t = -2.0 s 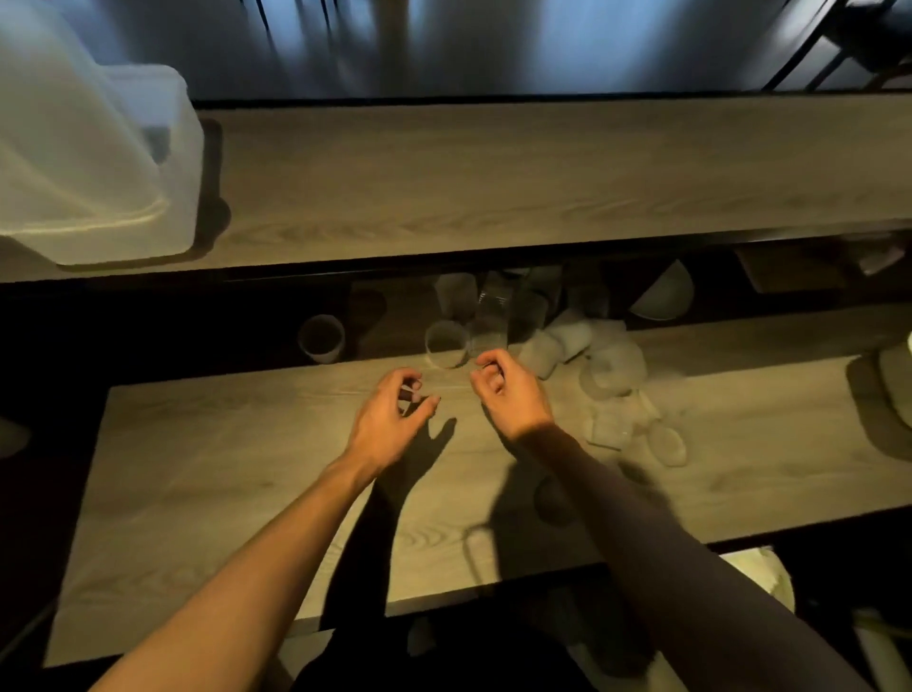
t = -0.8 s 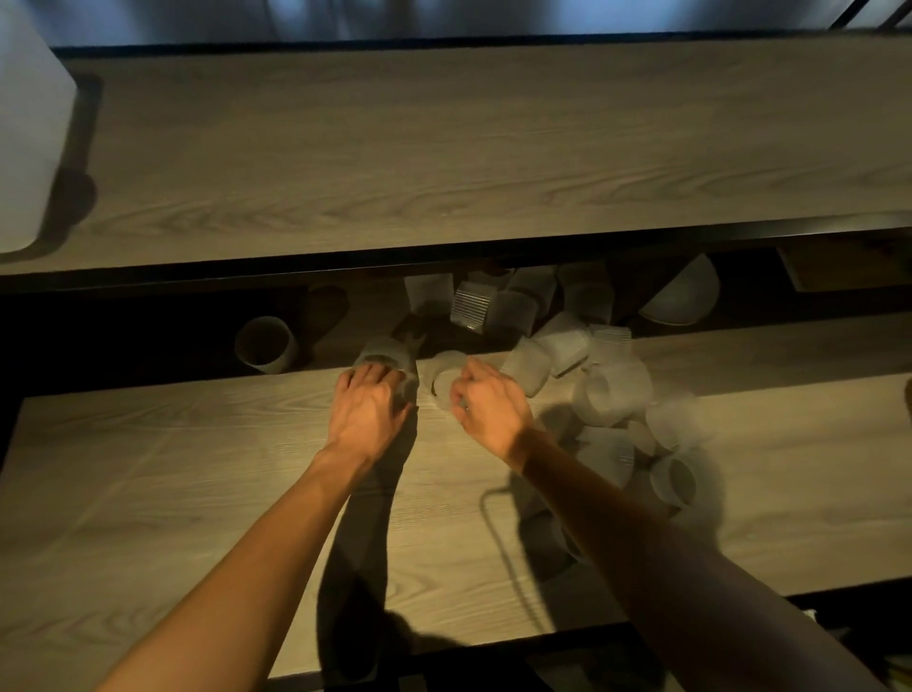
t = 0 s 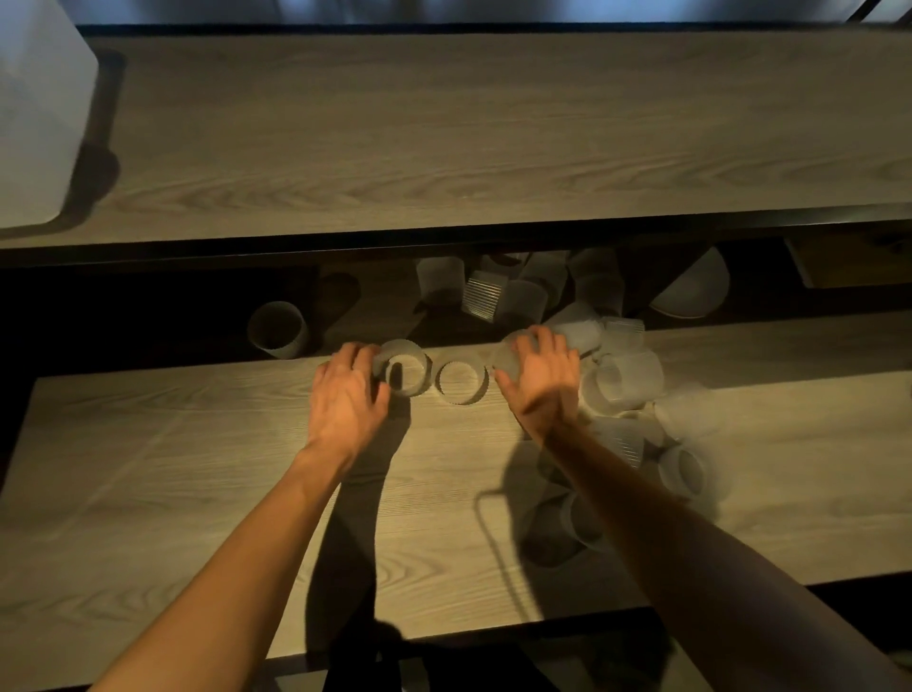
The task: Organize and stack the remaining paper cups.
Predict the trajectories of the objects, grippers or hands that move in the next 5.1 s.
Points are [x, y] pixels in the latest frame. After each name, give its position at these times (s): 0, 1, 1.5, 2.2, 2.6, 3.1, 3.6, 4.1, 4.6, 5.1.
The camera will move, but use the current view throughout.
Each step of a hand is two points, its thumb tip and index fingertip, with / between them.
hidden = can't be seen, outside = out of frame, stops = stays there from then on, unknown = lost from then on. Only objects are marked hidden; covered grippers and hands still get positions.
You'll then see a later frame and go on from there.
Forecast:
translucent ribbed cup: [513, 360] [376, 442] stops
translucent ribbed cup: [583, 519] [583, 519] [583, 519] [561, 489] [508, 459] [513, 467] stops
translucent ribbed cup: [630, 378] [630, 378] [630, 378] [630, 378] [630, 378] [630, 378] [624, 379] [597, 379] [510, 397] [513, 397]
translucent ribbed cup: hidden hidden hidden hidden hidden hidden hidden hidden [602, 399] [572, 394]
left hand: [385, 381]/[372, 343] [330, 378]/[338, 356] [442, 405]/[444, 394] [529, 457]/[532, 442] [485, 442]/[493, 419] [633, 482]/[620, 411] [594, 469]/[609, 407] [606, 413]/[582, 390] [528, 382]/[504, 370] [503, 387]/[499, 366]
right hand: [495, 368]/[515, 340] [432, 384]/[431, 373] [499, 402]/[497, 396] [540, 451]/[547, 453] [526, 411]/[536, 409] [619, 388]/[619, 376] [623, 397]/[655, 373] [619, 399]/[628, 372] [538, 415]/[536, 394] [568, 387]/[563, 393]

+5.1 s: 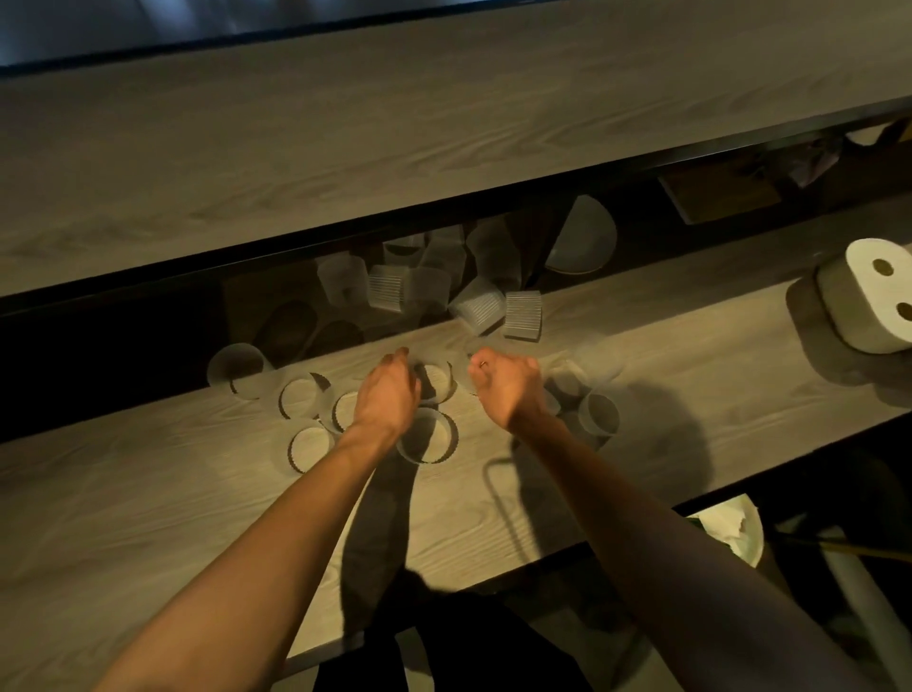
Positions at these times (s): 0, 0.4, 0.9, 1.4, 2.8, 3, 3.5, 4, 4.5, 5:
translucent ribbed cup: [432, 380] [414, 381] [398, 402] [385, 416] stops
translucent ribbed cup: [477, 365] [456, 390] [440, 401] hidden [446, 411] stops
translucent ribbed cup: [477, 305] [477, 305] [477, 305] [477, 305] [400, 345] [383, 354] [388, 354] [374, 349] [362, 357] [345, 361]
translucent ribbed cup: [523, 314] [523, 314] [523, 314] [523, 314] [462, 322] [436, 337] [435, 345] [442, 358] stops
translucent ribbed cup: [426, 291] [426, 291] [426, 291] [426, 291] [426, 291] [426, 291] [426, 291] [410, 307] [406, 332] [404, 339]
left hand: [415, 373]/[410, 353] [438, 396]/[412, 352] [418, 414]/[397, 369] [483, 404]/[484, 357] [373, 338]/[390, 335] [349, 346]/[368, 347] [416, 356]/[376, 334] [373, 339]/[353, 324] [352, 362]/[346, 329] [346, 388]/[326, 335]
right hand: [475, 360]/[473, 366] [468, 359]/[460, 364] [428, 381]/[434, 361] [509, 377]/[532, 371] [444, 336]/[446, 333] [417, 354]/[426, 340] [417, 365]/[424, 359] [421, 311]/[426, 313] [397, 350]/[393, 352] [391, 359]/[387, 349]

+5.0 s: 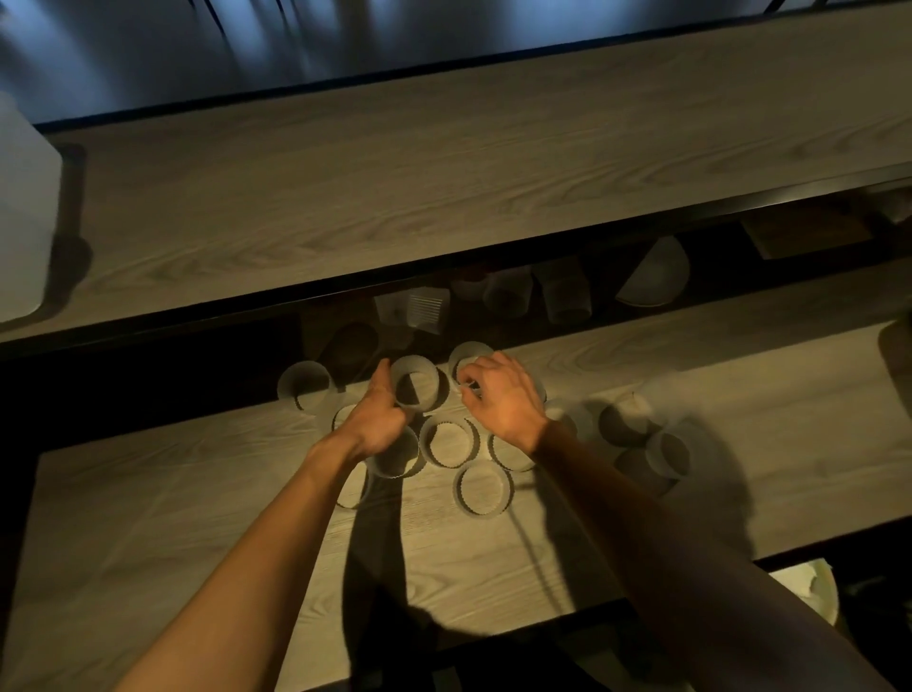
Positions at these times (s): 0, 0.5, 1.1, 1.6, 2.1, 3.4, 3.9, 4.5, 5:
translucent ribbed cup: [670, 454] [670, 454] [670, 454] [670, 454] [641, 460] [555, 476] [555, 476] [555, 476] hidden
translucent ribbed cup: [426, 308] [426, 308] [426, 308] [426, 308] [426, 308] [426, 308] [443, 311] [475, 327] [484, 340]
translucent ribbed cup: [566, 294] [566, 294] [566, 294] [566, 294] [566, 294] [566, 292] [556, 328] [550, 343] [552, 357]
left hand: [416, 411]/[397, 357] [434, 420]/[409, 376] [540, 470]/[534, 436] [680, 451]/[652, 438] [620, 446]/[599, 449] [488, 335]/[473, 344] [468, 330]/[439, 301] [460, 325]/[453, 321] [478, 314]/[458, 309]
right hand: [462, 384]/[457, 374] [466, 400]/[460, 383] [571, 423]/[574, 404] [669, 381]/[686, 357] [636, 394]/[625, 389] [550, 323]/[557, 324] [538, 332]/[542, 320] [525, 360]/[521, 338] [513, 303]/[518, 275]

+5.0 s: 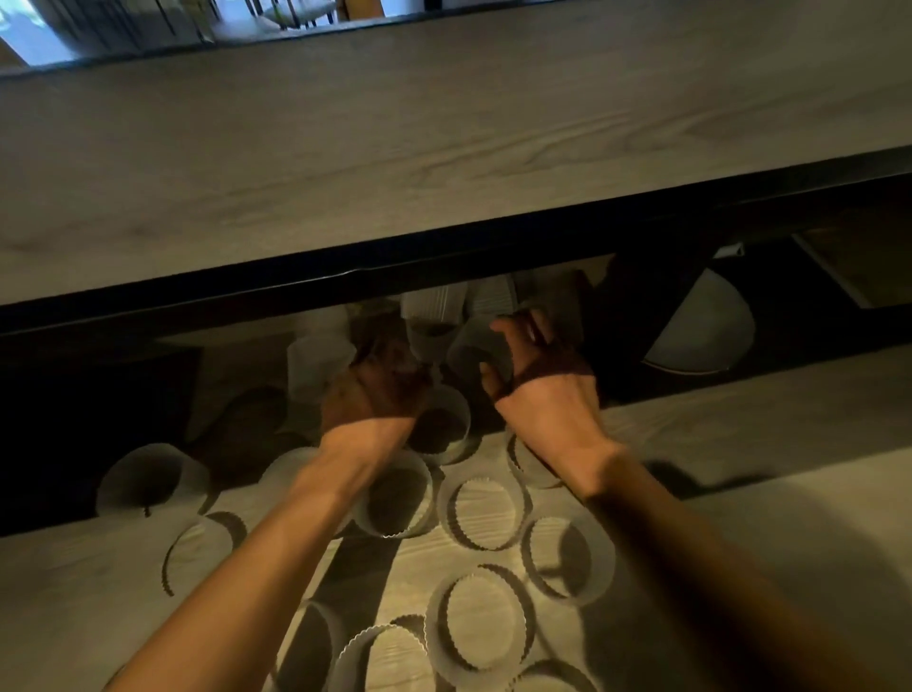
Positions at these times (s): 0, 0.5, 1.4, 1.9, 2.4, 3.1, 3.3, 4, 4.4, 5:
translucent ribbed cup: [480, 352] [475, 367] [473, 420] [473, 420] hidden hidden hidden hidden hidden hidden
translucent ribbed cup: [433, 302] [433, 302] [426, 348] [364, 359] [280, 374] [128, 493] [127, 496] [59, 501] stops
translucent ribbed cup: [492, 295] [492, 295] [488, 321] [456, 339] [362, 328] [186, 399] [149, 417] [91, 475] stops
translucent ribbed cup: hidden hidden hidden hidden hidden [276, 348] [276, 348] [276, 348] [257, 376] [289, 411]
left hand: [429, 382]/[404, 375] [443, 348]/[429, 329] [417, 391]/[414, 373] unknown
right hand: [481, 366]/[492, 325] [498, 354]/[499, 334] [487, 324]/[512, 285] [465, 362]/[466, 292] [407, 353]/[379, 291] [263, 435]/[244, 422] [239, 446]/[220, 427] [241, 419]/[260, 403] [304, 392]/[308, 361] [296, 336]/[342, 315]

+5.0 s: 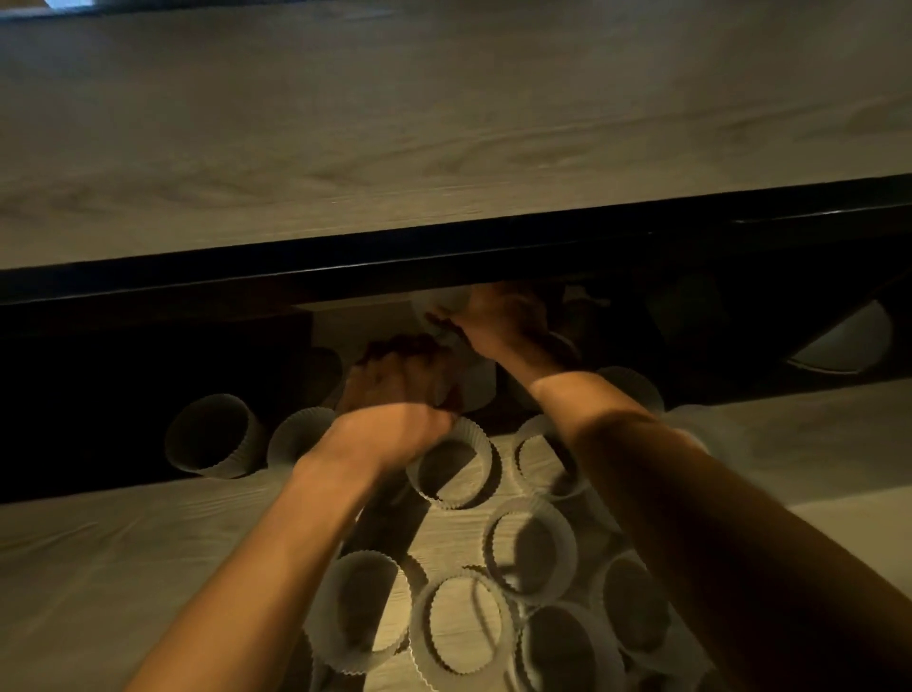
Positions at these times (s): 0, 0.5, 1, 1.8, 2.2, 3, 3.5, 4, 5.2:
translucent ribbed cup: [465, 380] [401, 390] [361, 475] [371, 507] [393, 525] hidden hidden hidden hidden
translucent ribbed cup: [443, 312] [475, 353] [459, 399] [453, 405] [466, 397] hidden hidden hidden hidden
translucent ribbed cup: hidden hidden hidden hidden hidden hidden hidden [640, 315] [539, 363]
translucent ribbed cup: hidden hidden hidden hidden hidden [701, 289] [693, 289] [685, 289] [618, 345]
left hand: [463, 391]/[457, 350] [398, 421]/[369, 451] [350, 519]/[339, 515] [360, 557]/[363, 549] [405, 512]/[408, 486] [659, 370]/[648, 323] [691, 353]/[667, 315] [658, 343]/[623, 313] [574, 418]/[564, 403]
right hand: [436, 306]/[472, 289] [475, 331]/[475, 337] [456, 377]/[449, 370] [433, 404]/[429, 396] [521, 358]/[519, 349] [680, 337]/[690, 299] unknown

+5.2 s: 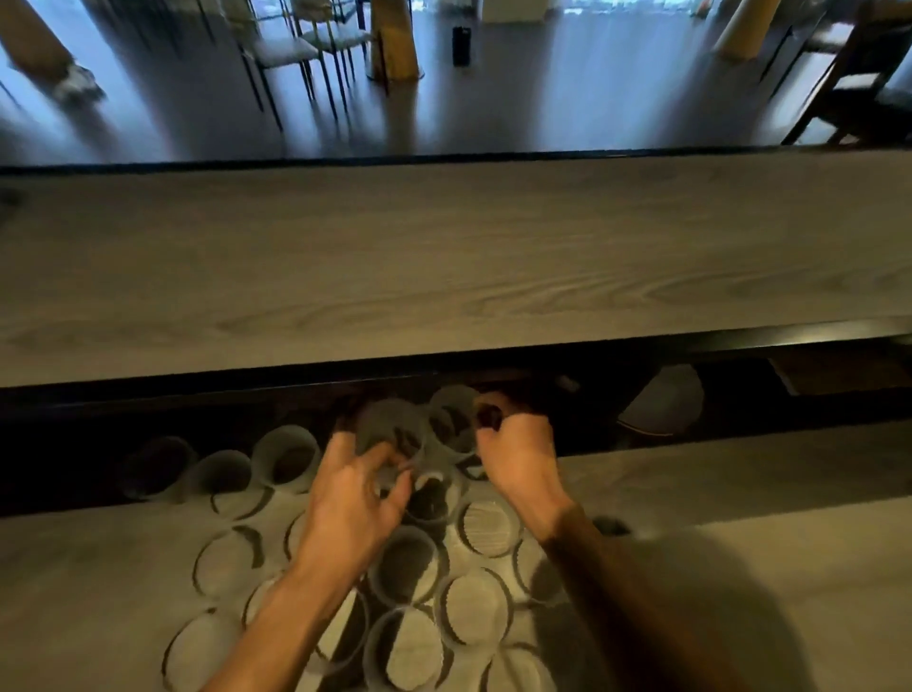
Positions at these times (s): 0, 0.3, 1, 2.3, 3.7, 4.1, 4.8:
translucent ribbed cup: [390, 432] [291, 520] outside outside [6, 673] outside outside
translucent ribbed cup: [457, 418] [376, 481] outside outside hidden hidden hidden
left hand: [410, 474]/[407, 462] [330, 567]/[319, 553] outside outside outside outside outside/[67, 659]
right hand: [482, 416]/[475, 409] [399, 465]/[395, 425] [53, 623]/[45, 572] outside outside/[38, 593] outside/[13, 579] outside/[123, 615]

